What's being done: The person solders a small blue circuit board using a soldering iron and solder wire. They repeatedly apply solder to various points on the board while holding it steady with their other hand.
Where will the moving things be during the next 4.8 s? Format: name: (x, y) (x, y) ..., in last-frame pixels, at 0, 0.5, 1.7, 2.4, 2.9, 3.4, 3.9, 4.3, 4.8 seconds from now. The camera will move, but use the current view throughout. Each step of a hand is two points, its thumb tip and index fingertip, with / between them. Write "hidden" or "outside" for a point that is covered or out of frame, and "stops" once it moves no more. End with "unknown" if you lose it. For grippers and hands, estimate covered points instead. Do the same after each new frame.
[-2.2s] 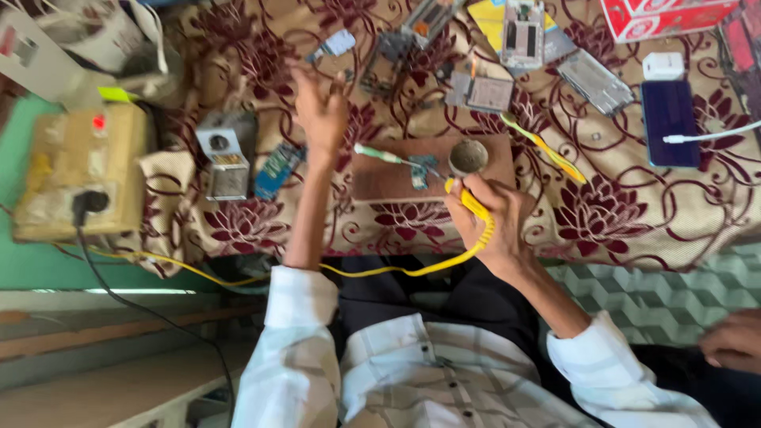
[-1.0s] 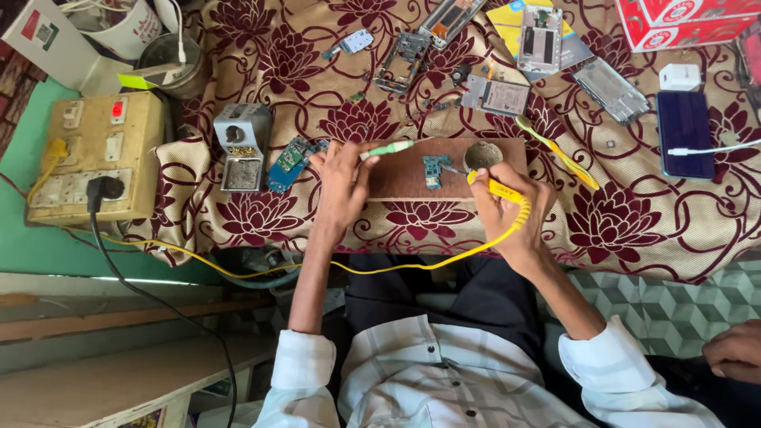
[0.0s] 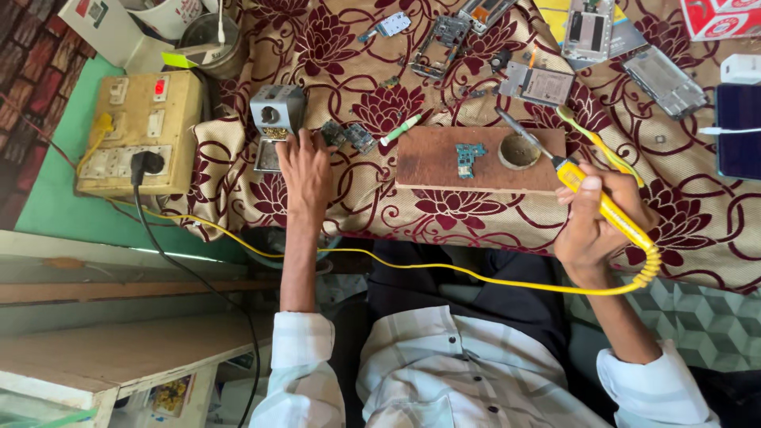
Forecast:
yellow soldering iron: (575, 180) (579, 180) (614, 172) (656, 185) (600, 188) (579, 199) (546, 214) (548, 216) (542, 223)
green screwdriver with white cap: (402, 128) (402, 128) (402, 128) (398, 115) (406, 116) (438, 154) (409, 146) (418, 151) (402, 153)
small green circuit board: (317, 120) (310, 105) (304, 107) stops
left hand: (307, 160)/(313, 139) (338, 141)/(318, 135) (364, 154)/(363, 139) (364, 139)/(378, 113) (396, 124)/(396, 123) (422, 151)/(431, 148) (396, 148)/(402, 145) (398, 154)/(408, 151) (383, 156)/(397, 153)
right hand: (590, 176)/(581, 175) (597, 181)/(586, 174) (645, 178)/(625, 170) (683, 192)/(677, 186) (612, 176)/(598, 185) (588, 196)/(582, 190) (554, 228)/(562, 206) (546, 231)/(556, 208) (550, 237)/(553, 213)

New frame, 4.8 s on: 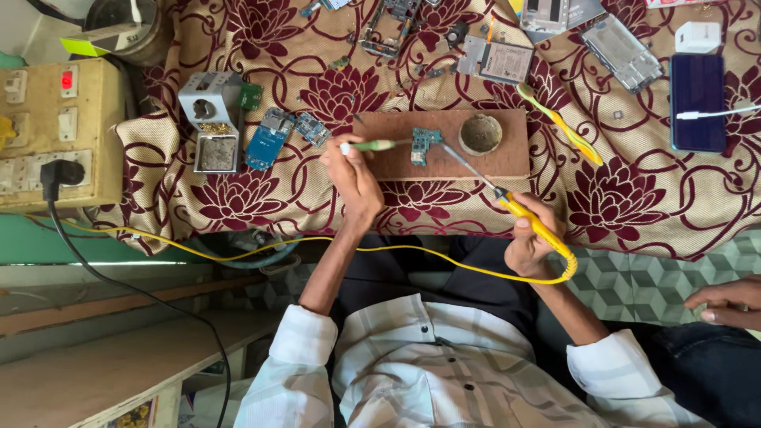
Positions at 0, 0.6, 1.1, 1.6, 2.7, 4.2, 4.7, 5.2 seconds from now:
yellow soldering iron: (515, 206) (529, 198) (532, 200) (536, 200) (524, 201) (521, 201) (511, 205) (510, 196)
green screwdriver with white cap: (371, 145) (407, 172) (395, 159) (395, 148) (386, 156) (370, 156) (379, 158) (374, 155)
small blue L-shaped circuit board: (423, 143) (444, 161) (436, 146) (435, 145) (427, 151) (422, 151) stops
left hand: (349, 147)/(362, 142) (396, 166)/(403, 166) (381, 160)/(384, 152) (372, 162)/(383, 148) (372, 153)/(382, 145) (353, 158)/(361, 143) (362, 154)/(371, 148) (360, 154)/(371, 148)
right hand: (524, 219)/(524, 194) (543, 212)/(537, 186) (547, 216)/(541, 190) (550, 214)/(543, 187) (540, 209)/(530, 192) (538, 207)/(526, 190) (525, 214)/(515, 193) (528, 205)/(515, 186)

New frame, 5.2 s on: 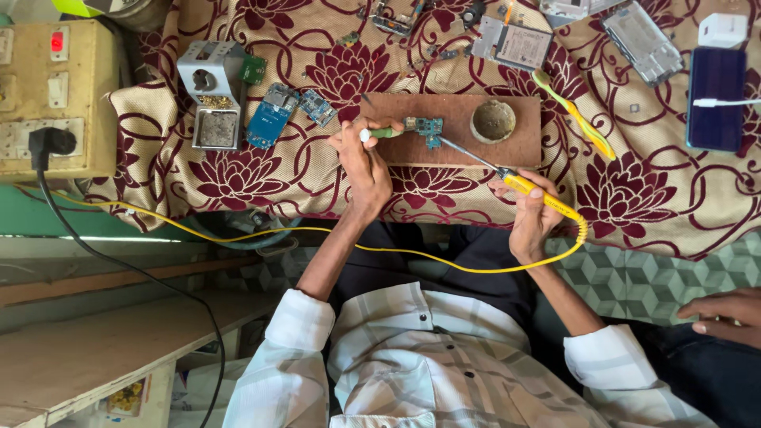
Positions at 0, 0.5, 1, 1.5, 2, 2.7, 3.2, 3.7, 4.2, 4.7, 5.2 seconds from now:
yellow soldering iron: (518, 182) (518, 181) (524, 180) (522, 180) (516, 181) (503, 170) (495, 136) (507, 111) (499, 127) (607, 141) (563, 146)
right hand: (537, 191)/(525, 172) (536, 190)/(522, 171) (546, 184)/(528, 168) (544, 182)/(527, 169) (528, 183)/(522, 174) (514, 164)/(511, 168) (507, 121)/(514, 149) (515, 100)/(526, 129) (504, 113)/(518, 146) (647, 132)/(620, 143) (585, 138)/(571, 147)

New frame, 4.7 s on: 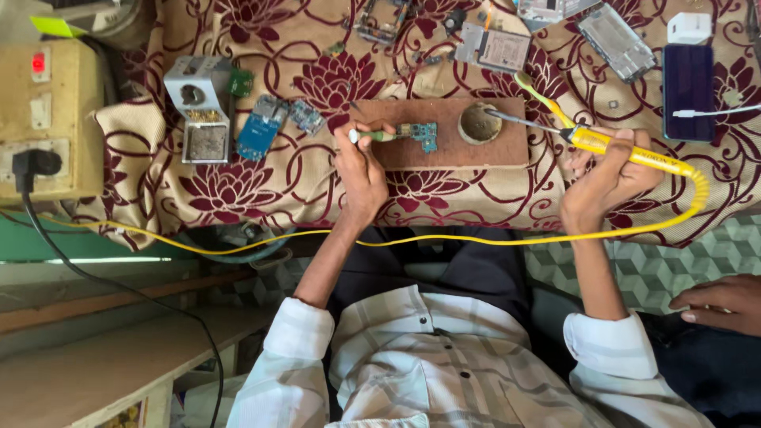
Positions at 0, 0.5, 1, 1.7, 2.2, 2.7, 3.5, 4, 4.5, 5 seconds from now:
yellow soldering iron: (589, 140) (547, 146) (528, 173) (518, 183) (516, 184) (514, 182) (516, 185) stops
right hand: (625, 130)/(601, 141) (568, 137)/(555, 147) (549, 188)/(536, 168) (540, 185)/(523, 172) stops

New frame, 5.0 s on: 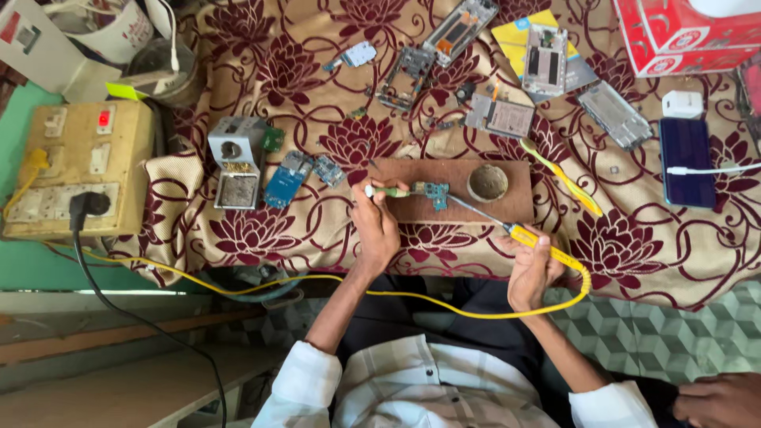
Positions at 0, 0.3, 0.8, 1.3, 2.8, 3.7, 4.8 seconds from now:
yellow soldering iron: (524, 237) (523, 235) (522, 236) (508, 228) (525, 227) (529, 228) (533, 242)
right hand: (545, 236)/(527, 224) (542, 235)/(525, 225) (537, 235)/(526, 232) (521, 226)/(518, 225) (545, 228)/(531, 223) (550, 229)/(533, 225) (532, 245)/(540, 234)

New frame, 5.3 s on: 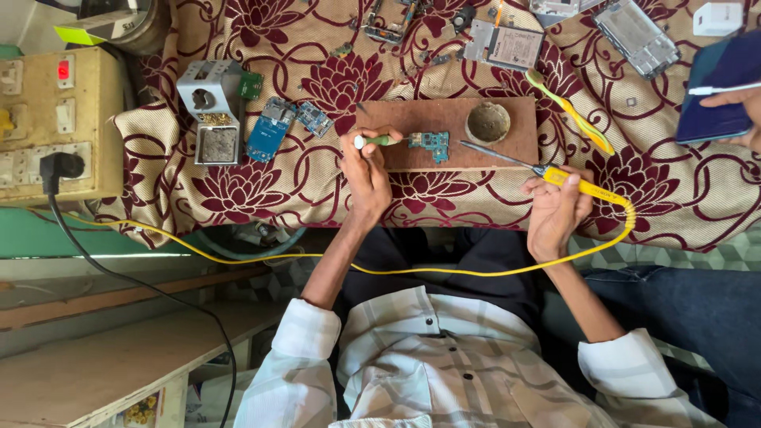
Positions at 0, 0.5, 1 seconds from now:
yellow soldering iron: (558, 177) (536, 180) (533, 180)
right hand: (577, 179)/(562, 169) (549, 182)/(541, 170) (545, 183)/(538, 172)

